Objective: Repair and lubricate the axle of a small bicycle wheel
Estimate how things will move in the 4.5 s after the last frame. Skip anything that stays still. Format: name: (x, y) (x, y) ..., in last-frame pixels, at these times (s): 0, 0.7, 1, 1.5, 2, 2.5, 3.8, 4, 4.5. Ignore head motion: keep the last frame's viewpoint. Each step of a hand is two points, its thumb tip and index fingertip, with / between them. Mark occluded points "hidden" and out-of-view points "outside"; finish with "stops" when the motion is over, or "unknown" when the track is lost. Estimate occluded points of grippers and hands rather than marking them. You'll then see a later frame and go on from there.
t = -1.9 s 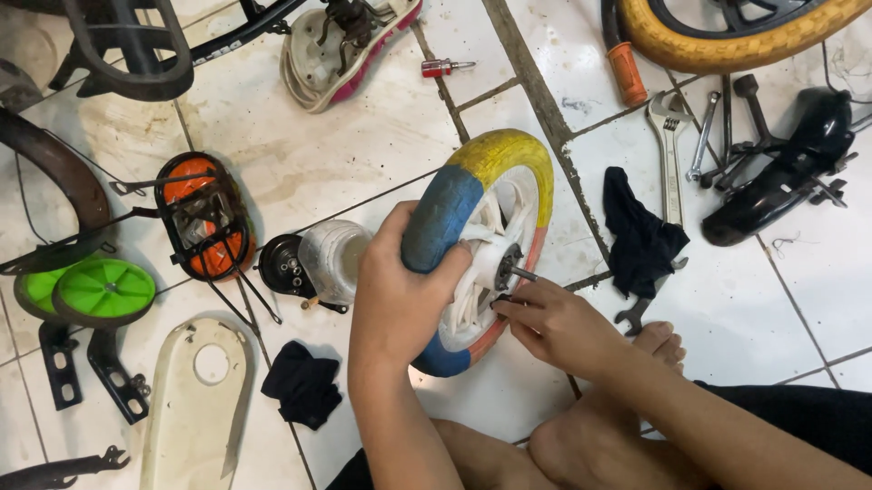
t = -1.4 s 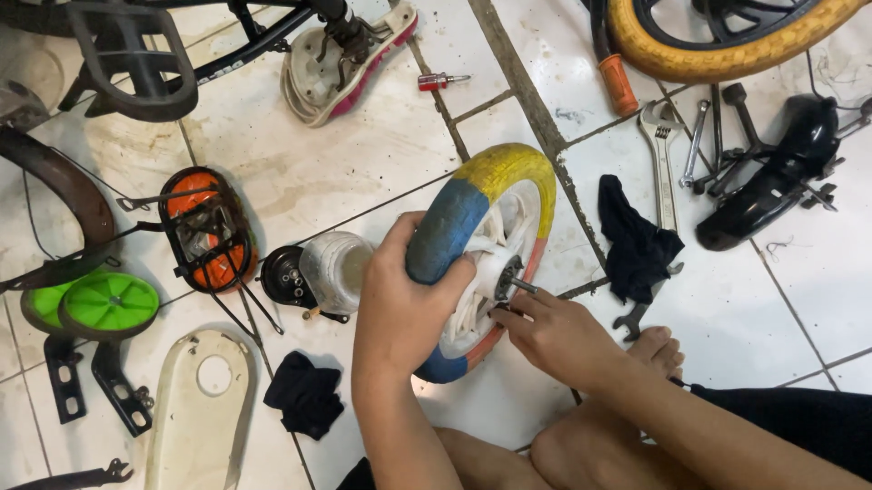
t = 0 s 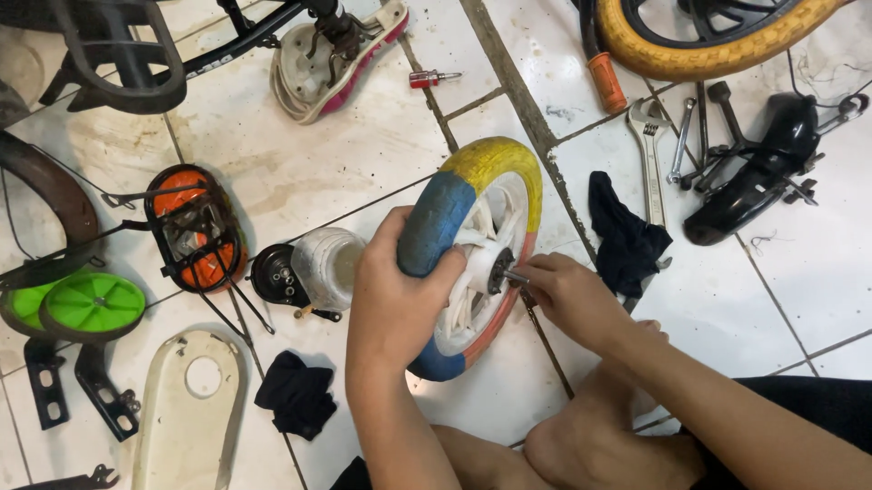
small wheel with blue, yellow and pink tire: (471, 259) (470, 259) (472, 263) (478, 265) (483, 266) (491, 262) stops
small dark piece of sandpaper: (516, 279) (522, 276) (515, 281) (533, 269) (532, 252) (526, 262) (531, 249) (536, 235) (529, 231)
left hand: (451, 251)/(437, 225) (452, 246)/(438, 224) (451, 249)/(437, 226) (461, 254)/(449, 227) (464, 253)/(450, 230) (471, 248)/(457, 227) (474, 249)/(463, 240) stops
right hand: (527, 283)/(510, 282) (525, 279)/(513, 272) (517, 297)/(504, 294) (526, 277)/(513, 267) (530, 259)/(523, 242) (533, 268)/(522, 259) (527, 269)/(524, 250) (539, 242)/(534, 225) (528, 245)/(526, 228)

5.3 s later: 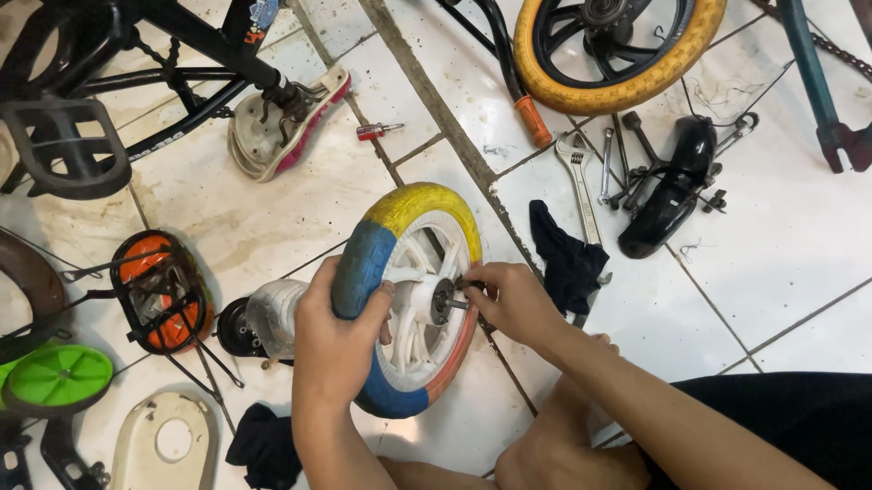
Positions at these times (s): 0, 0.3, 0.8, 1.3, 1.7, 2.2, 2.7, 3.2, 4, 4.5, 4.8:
small dark piece of sandpaper: (467, 283) (466, 285) (459, 290) (464, 264) (467, 287) (469, 260) (461, 289) (451, 270) (473, 264) (482, 244) (473, 268)
left hand: (385, 286)/(375, 283) (381, 286)/(375, 279) (380, 287)/(374, 276) (381, 288)/(375, 283) (381, 291)/(375, 273) (384, 289)/(381, 279) (380, 293)/(373, 282) (390, 294)/(385, 276) (404, 288)/(389, 290) (404, 290)/(391, 288) (406, 292)/(388, 297)
right hand: (470, 292)/(462, 285) (466, 293)/(458, 286) (456, 298)/(446, 296) (464, 272)/(460, 257) (469, 294)/(463, 280) (468, 262)/(464, 249) (460, 293)/(454, 283) (462, 277)/(448, 270) (479, 274)/(472, 262) (486, 251)/(478, 242) (474, 277)/(470, 267)

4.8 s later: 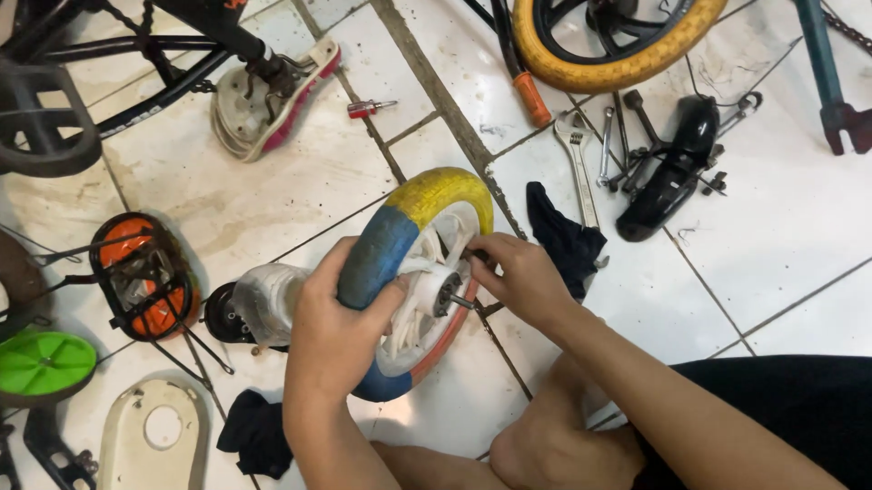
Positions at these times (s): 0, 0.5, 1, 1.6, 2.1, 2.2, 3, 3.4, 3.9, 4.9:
small wheel with blue, yellow and pink tire: (417, 283) (416, 290) (412, 293) (410, 299) (414, 300) (415, 302) (410, 302) (404, 301) (407, 298) (415, 285)
small dark piece of sandpaper: (471, 253) (471, 218) (437, 253) (437, 276) (451, 275) (446, 276) (448, 283) (422, 323) (421, 323) (449, 303)
left hand: (403, 278)/(384, 283) (393, 297)/(390, 262) (387, 301)/(387, 264) (386, 299)/(381, 262) (393, 309)/(383, 267) (393, 309)/(385, 266) (380, 302)/(376, 266) (380, 300)/(376, 266) (396, 293)/(384, 263) (412, 292)/(400, 257)
right hand: (473, 263)/(468, 252) (474, 220)/(473, 210) (437, 258)/(434, 239) (449, 278)/(426, 269) (459, 276)/(443, 272) (458, 274)/(440, 267) (455, 284)/(435, 274) (438, 309)/(422, 326) (430, 324)/(416, 323) (460, 303)/(446, 300)

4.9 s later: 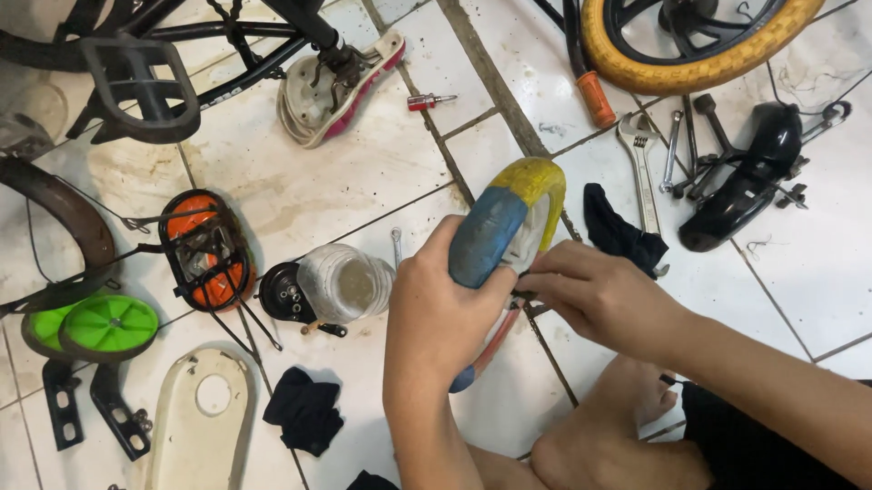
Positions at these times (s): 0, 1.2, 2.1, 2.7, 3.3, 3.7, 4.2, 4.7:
small dark piece of sandpaper: (523, 290) hidden hidden hidden (512, 320) (515, 296) (534, 257) (544, 248)
left hand: (500, 272)/(484, 238) (526, 269)/(500, 235) (521, 263)/(490, 239) (520, 264)/(492, 246) (498, 258)/(472, 248) (491, 259)/(469, 248) (488, 283)/(480, 243) (522, 262)/(478, 219)
right hand: (534, 291)/(520, 287) (523, 281)/(541, 287) (522, 272)/(526, 271) (526, 276)/(532, 271) (521, 318)/(523, 323) (522, 304)/(519, 302) (539, 266)/(537, 254) (545, 260)/(544, 241)

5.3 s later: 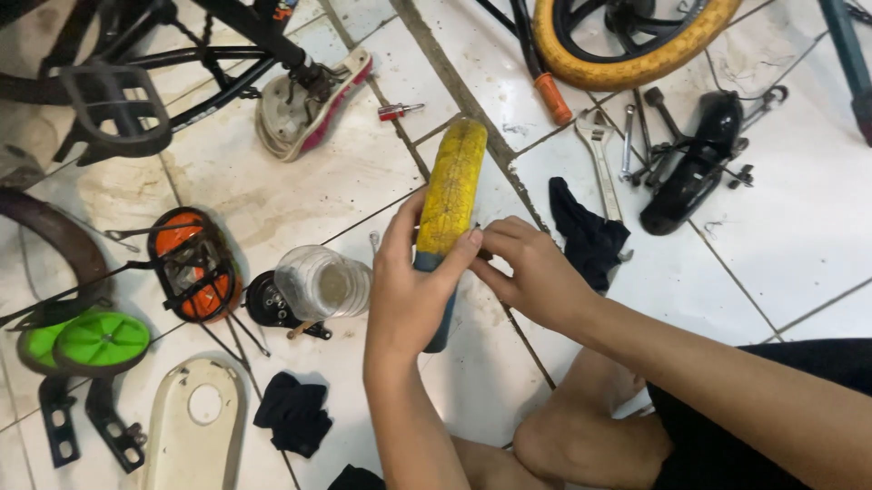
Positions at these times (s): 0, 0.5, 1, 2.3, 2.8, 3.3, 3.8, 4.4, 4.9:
small wheel with blue, yellow and pink tire: (448, 233) (422, 265) (426, 266) (433, 252) (487, 243) (475, 252) stops
small dark piece of sandpaper: (484, 250) (457, 258) (431, 265) (480, 229) (507, 217) (487, 234) (469, 247) (454, 244) (305, 289)
clear plastic jar: (323, 283) (323, 283) (323, 283) (323, 283) (323, 283) (323, 283) (324, 274) (312, 280) (306, 291)
left hand: (481, 228)/(431, 183) (440, 223)/(396, 232) (407, 273)/(400, 255) (393, 268)/(381, 234) (424, 266)/(399, 253) (424, 263)/(387, 259) (363, 275)/(286, 241) (367, 300)/(276, 256) (348, 303)/(277, 268)
right hand: (467, 262)/(464, 257) (443, 269)/(435, 258) (431, 270)/(425, 262) (481, 231)/(473, 221) (512, 218)/(509, 211) (486, 240)/(485, 230) (471, 250)/(462, 240) (459, 249)/(459, 235) (322, 295)/(309, 277)

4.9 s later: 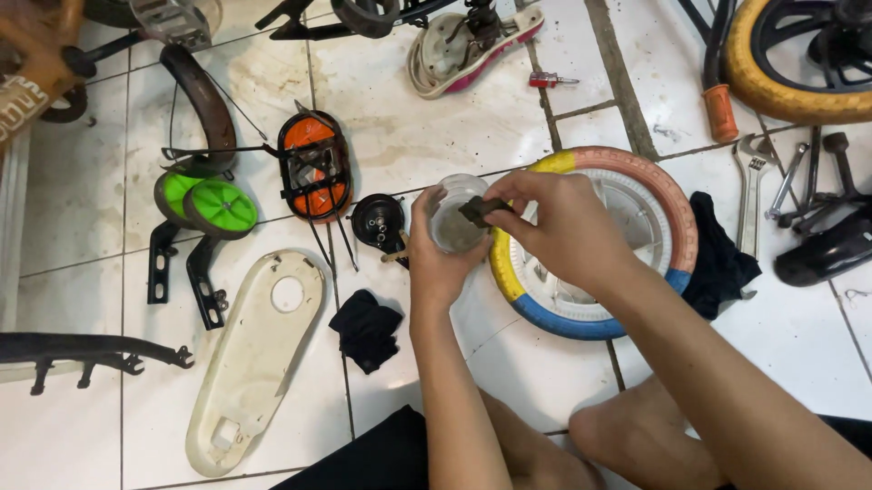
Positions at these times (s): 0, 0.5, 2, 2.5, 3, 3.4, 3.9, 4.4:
small dark piece of sandpaper: (481, 210) hidden (443, 216) (444, 208) (444, 219) (446, 215) (437, 220) (460, 208)
clear plastic jar: (459, 216) (453, 226) (439, 225) (441, 224) (440, 225) (441, 225) (448, 229) (448, 229)
left hand: (492, 241)/(439, 186) (490, 265)/(439, 192) (476, 252)/(423, 189) (475, 253)/(420, 190) (474, 254)/(419, 193) (475, 255)/(417, 195) (519, 284)/(495, 303) (532, 279)/(507, 271)
right hand: (497, 220)/(489, 200) (481, 252)/(472, 254) (446, 221)/(444, 222) (451, 212)/(440, 212) (453, 220)/(449, 228) (447, 217)/(446, 220) (442, 224)/(439, 230) (451, 227)/(441, 212)

